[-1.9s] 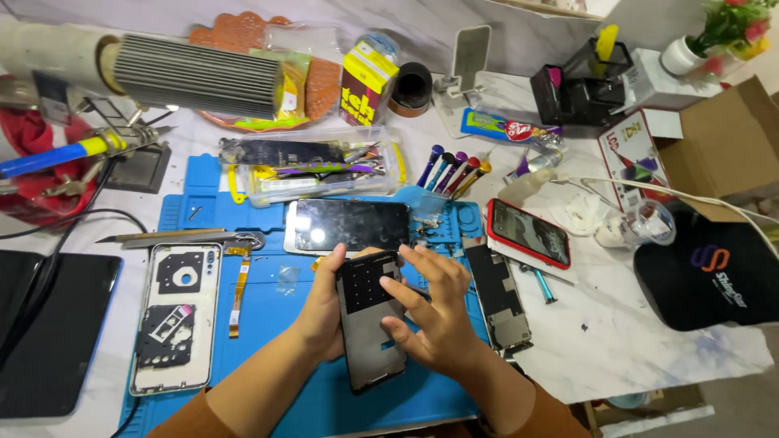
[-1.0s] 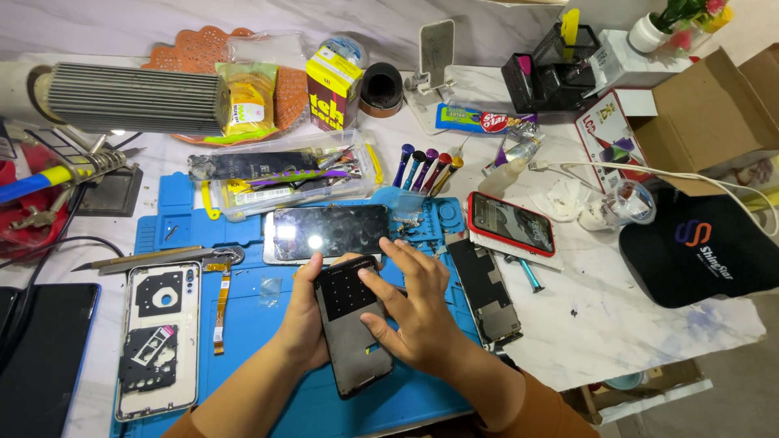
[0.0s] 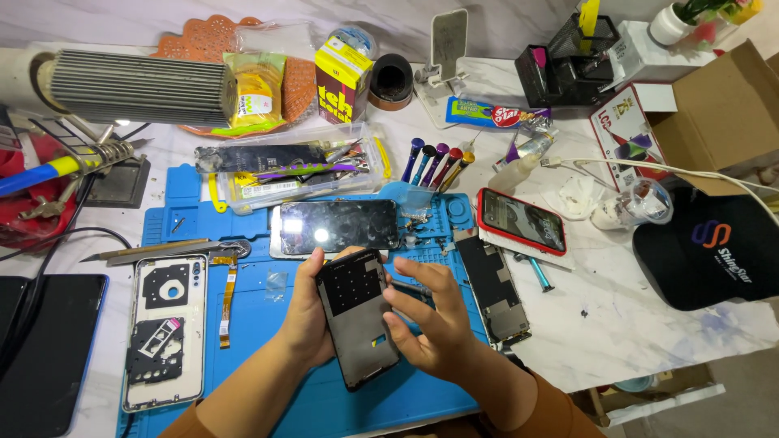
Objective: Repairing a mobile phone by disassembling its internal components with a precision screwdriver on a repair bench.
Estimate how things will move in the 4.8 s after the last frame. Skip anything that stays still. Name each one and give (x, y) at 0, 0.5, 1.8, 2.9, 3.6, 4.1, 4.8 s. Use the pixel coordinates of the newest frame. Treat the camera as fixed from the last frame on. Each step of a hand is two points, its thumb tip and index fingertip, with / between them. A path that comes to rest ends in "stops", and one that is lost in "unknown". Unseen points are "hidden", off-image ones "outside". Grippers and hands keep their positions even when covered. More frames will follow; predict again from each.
opened black phone chassis with exposed circuit board: (358, 318) (358, 313) (343, 294) (372, 256) (351, 261) (348, 271) (379, 316)
left hand: (320, 248)/(376, 260) (314, 243)/(376, 254) (256, 237)/(324, 233) (336, 264)/(336, 212) (350, 273)/(339, 211) (333, 277)/(345, 213) (339, 321)/(394, 250)
right hand: (392, 312)/(390, 297) (402, 322)/(393, 308) (392, 292)/(386, 295) (406, 280)/(407, 280) (360, 317)/(374, 301) (375, 321)/(376, 294) (401, 279)/(383, 272)

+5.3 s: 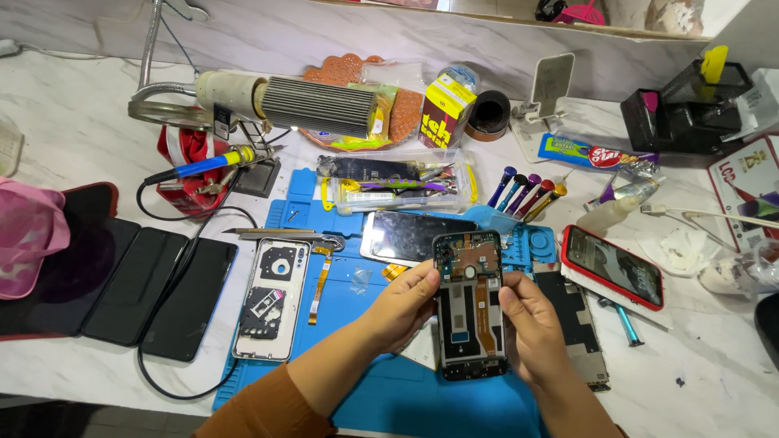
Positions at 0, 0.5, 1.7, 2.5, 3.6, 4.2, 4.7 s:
opened black phone chassis with exposed circuit board: (469, 305) (466, 302) (450, 304) (444, 304) (462, 313) stops
left hand: (438, 277)/(462, 273) (449, 280)/(464, 267) (462, 288)/(455, 277) (457, 282)/(450, 275) (466, 306)/(468, 293) stops
right hand: (502, 290)/(493, 285) (497, 292)/(487, 289) (477, 310)/(476, 308) (469, 311)/(469, 312) (479, 309)/(474, 292) stops

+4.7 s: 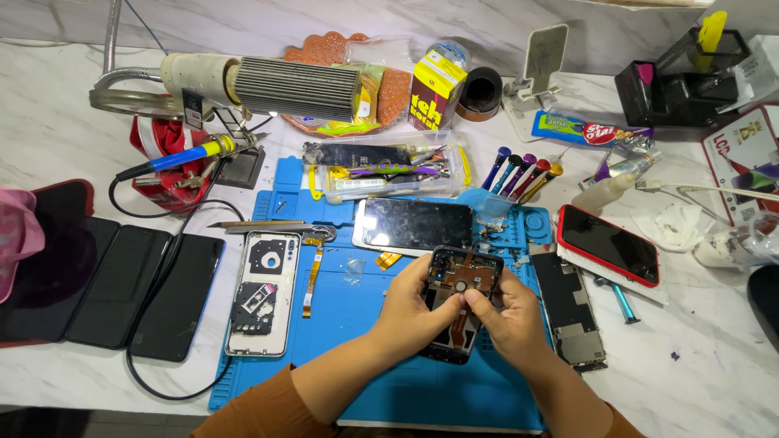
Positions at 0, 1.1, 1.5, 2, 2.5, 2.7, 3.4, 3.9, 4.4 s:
opened black phone chassis with exposed circuit board: (458, 303) (455, 303) (455, 304) (451, 310) (456, 316) (458, 316) (463, 325) (458, 329) (453, 329)
left hand: (464, 292)/(465, 274) (456, 294)/(461, 264) (448, 275)/(457, 268) (446, 269)/(456, 266) (455, 277)/(459, 281) (459, 281)/(456, 293) (466, 293)/(455, 301) (464, 289)/(446, 300) (462, 287)/(441, 301)
right hand: (470, 293)/(464, 276) (471, 291)/(463, 271) (470, 293)/(462, 274) (467, 299)/(458, 277) (485, 287)/(480, 285) (488, 286)/(484, 287) (491, 289)/(486, 295) (484, 293)/(476, 301) (496, 289)/(472, 298)

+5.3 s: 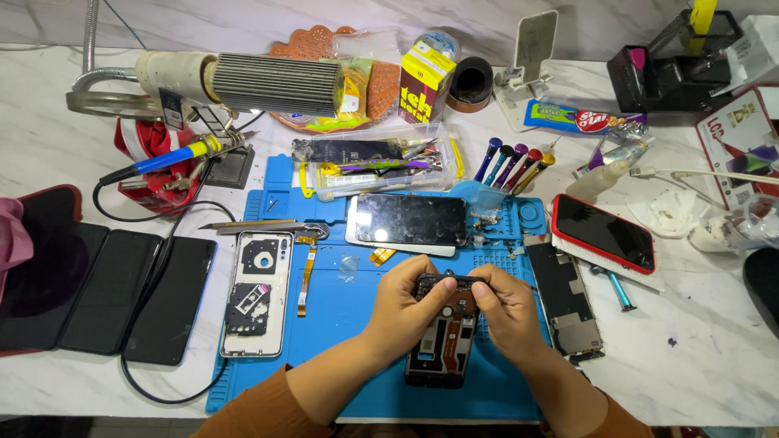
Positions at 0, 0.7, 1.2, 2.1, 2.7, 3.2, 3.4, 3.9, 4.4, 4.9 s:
opened black phone chassis with exposed circuit board: (443, 330) (437, 316) (452, 300) (457, 295) (458, 295) (462, 301) stops
left hand: (454, 279)/(430, 297) (431, 260)/(412, 283) (413, 255)/(424, 270) (439, 268)/(435, 275) (441, 269)/(429, 281) (446, 274)/(433, 289) (444, 275)/(434, 288) (448, 279)/(438, 286) (446, 279)/(436, 258) (438, 278)/(464, 277)
right hand: (476, 285)/(463, 294) (469, 287)/(450, 288) (487, 274)/(472, 275) (491, 274)/(478, 273) (485, 273)/(478, 272) (469, 282)/(469, 270) (470, 282)/(471, 269) (470, 282)/(471, 271) (475, 280)/(472, 264) (475, 279)/(471, 264)

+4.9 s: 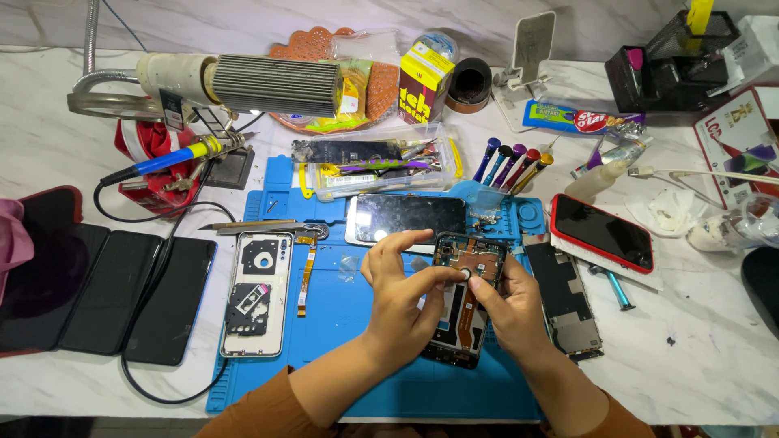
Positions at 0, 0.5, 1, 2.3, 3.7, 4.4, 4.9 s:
left hand: (437, 277)/(462, 277) (435, 278)/(460, 275) (438, 279)/(464, 276) (444, 273)/(447, 268) (434, 263)/(435, 282) (433, 264)/(423, 285) (431, 268)/(433, 273)

